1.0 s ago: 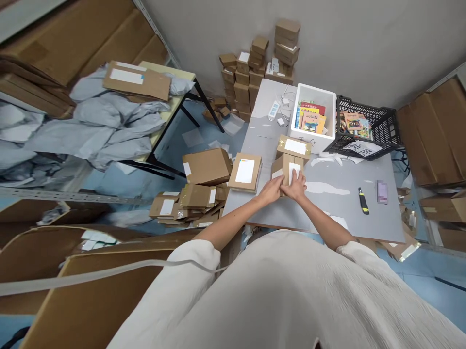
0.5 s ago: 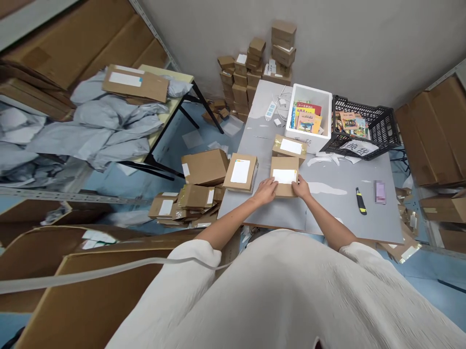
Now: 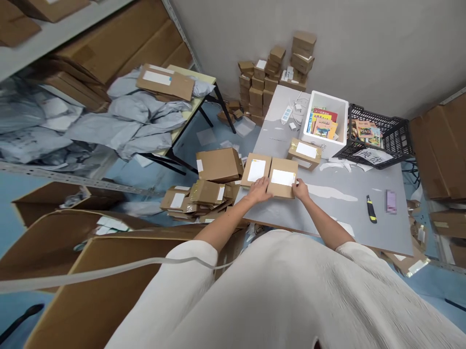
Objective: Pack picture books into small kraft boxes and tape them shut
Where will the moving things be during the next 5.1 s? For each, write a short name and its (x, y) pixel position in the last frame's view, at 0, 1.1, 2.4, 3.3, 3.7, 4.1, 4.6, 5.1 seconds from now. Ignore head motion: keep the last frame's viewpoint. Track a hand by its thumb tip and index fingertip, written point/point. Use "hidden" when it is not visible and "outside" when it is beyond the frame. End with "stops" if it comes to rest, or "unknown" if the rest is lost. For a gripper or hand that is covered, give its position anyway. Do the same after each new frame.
small taped kraft box: (305, 153) (303, 152) (307, 180) (310, 179) (311, 179) (322, 184) (350, 199) (350, 199)
left hand: (271, 194)/(269, 179) (287, 188)/(290, 180) (287, 192)/(291, 183) (305, 194)/(305, 190) (309, 201)/(308, 194) (315, 203)/(315, 197) (334, 210)/(336, 203) (330, 200)/(326, 189)
right hand: (294, 184)/(295, 180) (309, 164)/(312, 153) (312, 191)/(312, 187) (319, 181)/(317, 173) unknown

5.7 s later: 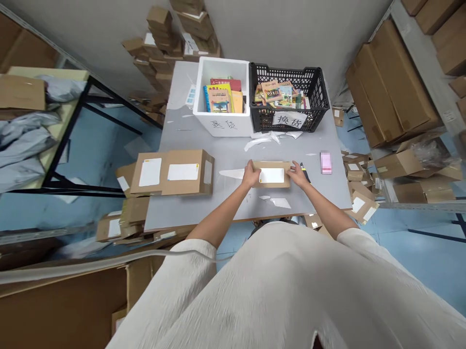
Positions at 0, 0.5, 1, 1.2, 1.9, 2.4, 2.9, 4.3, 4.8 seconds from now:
small taped kraft box: (272, 174) (272, 176) (272, 176) (273, 176) (273, 173) (274, 177) (275, 178) (272, 174) (256, 172)
left hand: (258, 170)/(252, 158) (258, 172)/(253, 171) (259, 174)/(254, 165) (259, 176)/(255, 165) (259, 177)/(256, 180) (259, 182)/(255, 174) (263, 177)/(254, 163) (273, 178)/(274, 174) (258, 175)/(254, 170)
right hand: (286, 170)/(291, 160) (287, 172)/(292, 172) (286, 173)/(291, 168) (286, 174)/(292, 164) (288, 175)/(292, 174) (288, 179)/(293, 174) (287, 175)/(293, 164) (292, 169)/(289, 175) (267, 174)/(274, 170)

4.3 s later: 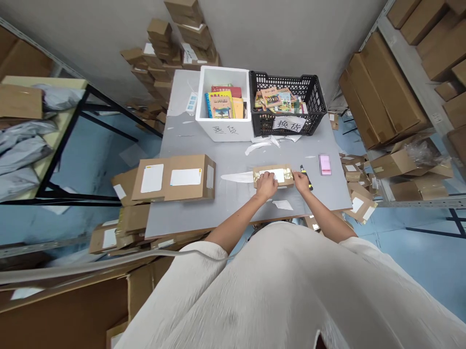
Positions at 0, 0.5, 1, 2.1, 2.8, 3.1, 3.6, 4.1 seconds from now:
small taped kraft box: (274, 176) (259, 175) (255, 174) (272, 169) (265, 173) (274, 177) stops
left hand: (275, 181)/(276, 176) (260, 178)/(257, 173) (242, 181)/(246, 174) (275, 174)/(268, 165) (249, 181)/(249, 175) (259, 185)/(259, 178) (264, 193)/(270, 185) (264, 196)/(269, 187)
right hand: (293, 171)/(290, 177) (270, 176)/(276, 172) (264, 177)/(267, 170) (290, 170)/(290, 169) (279, 179)/(280, 175) (291, 182)/(291, 178) (305, 183)/(304, 180) (301, 184)/(303, 179)

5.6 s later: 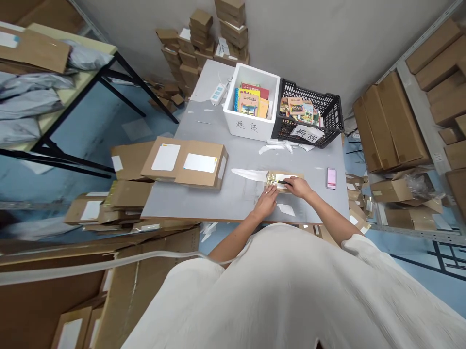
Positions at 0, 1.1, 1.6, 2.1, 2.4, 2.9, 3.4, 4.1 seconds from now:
black and yellow utility knife: (285, 182) (285, 180) (293, 181) (306, 182) (312, 184) (316, 184) (315, 187) (304, 185)
left hand: (273, 201)/(280, 191) (273, 201)/(280, 189) (273, 201)/(280, 188) (273, 201)/(279, 188) (273, 200)/(278, 188) (278, 193)/(283, 185) (286, 191)/(288, 185) (276, 190)/(281, 184)
right hand: (286, 184)/(283, 182) (285, 183)/(284, 182) (294, 183)/(293, 183) (309, 184)/(307, 185) (314, 186)/(312, 186) (319, 188)/(315, 187) (317, 190)/(314, 190) (307, 188)/(303, 187)

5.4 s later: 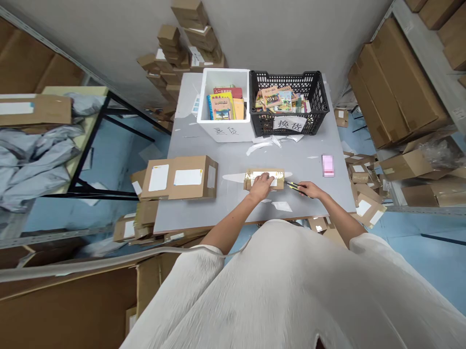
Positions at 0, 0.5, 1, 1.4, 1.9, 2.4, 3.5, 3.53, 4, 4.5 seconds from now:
small taped kraft box: (264, 180) (264, 180) (264, 180) (264, 181) (264, 180) (264, 181) (264, 178) (266, 178) (270, 173) (266, 175)
black and yellow utility knife: (296, 186) (296, 184) (293, 184) (294, 184) (294, 183) (296, 181) (279, 172) (280, 172) (286, 172) (288, 173)
left hand: (269, 189)/(273, 180) (271, 181)/(276, 168) (272, 180)/(275, 169) (272, 180)/(275, 170) (272, 179)/(274, 170) (272, 180)/(274, 171) (260, 185)/(260, 179) (260, 185)/(260, 178) (280, 184)/(273, 170) (270, 187)/(274, 173)
right hand: (295, 188)/(298, 193) (297, 186)/(293, 183) (293, 188)/(290, 181) (295, 188)/(292, 181) (296, 187)/(293, 180) (299, 183)/(296, 177) (279, 177)/(279, 173) (279, 178)/(280, 173) (284, 177)/(286, 174) (284, 173)/(287, 176)

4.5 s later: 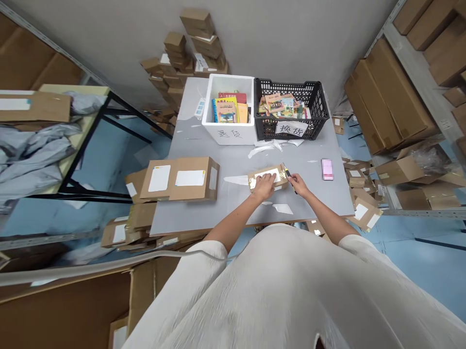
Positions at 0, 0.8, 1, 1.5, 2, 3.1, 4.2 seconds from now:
small taped kraft box: (267, 177) (263, 182) (263, 183) (263, 183) (263, 183) (264, 183) (276, 186)
black and yellow utility knife: (289, 175) (296, 181) (294, 181) (294, 183) (295, 186) (290, 183) (296, 183)
left hand: (271, 189)/(276, 175) (273, 193)/(279, 183) (273, 193)/(279, 182) (274, 193)/(279, 182) (274, 192)/(279, 182) (258, 195)/(254, 179) (264, 197)/(255, 178)
right hand: (286, 176)/(288, 178) (296, 184)/(294, 183) (296, 182)/(292, 181) (296, 184)/(293, 185) (295, 188)/(295, 192) (291, 185)/(292, 187) (295, 184)/(297, 187)

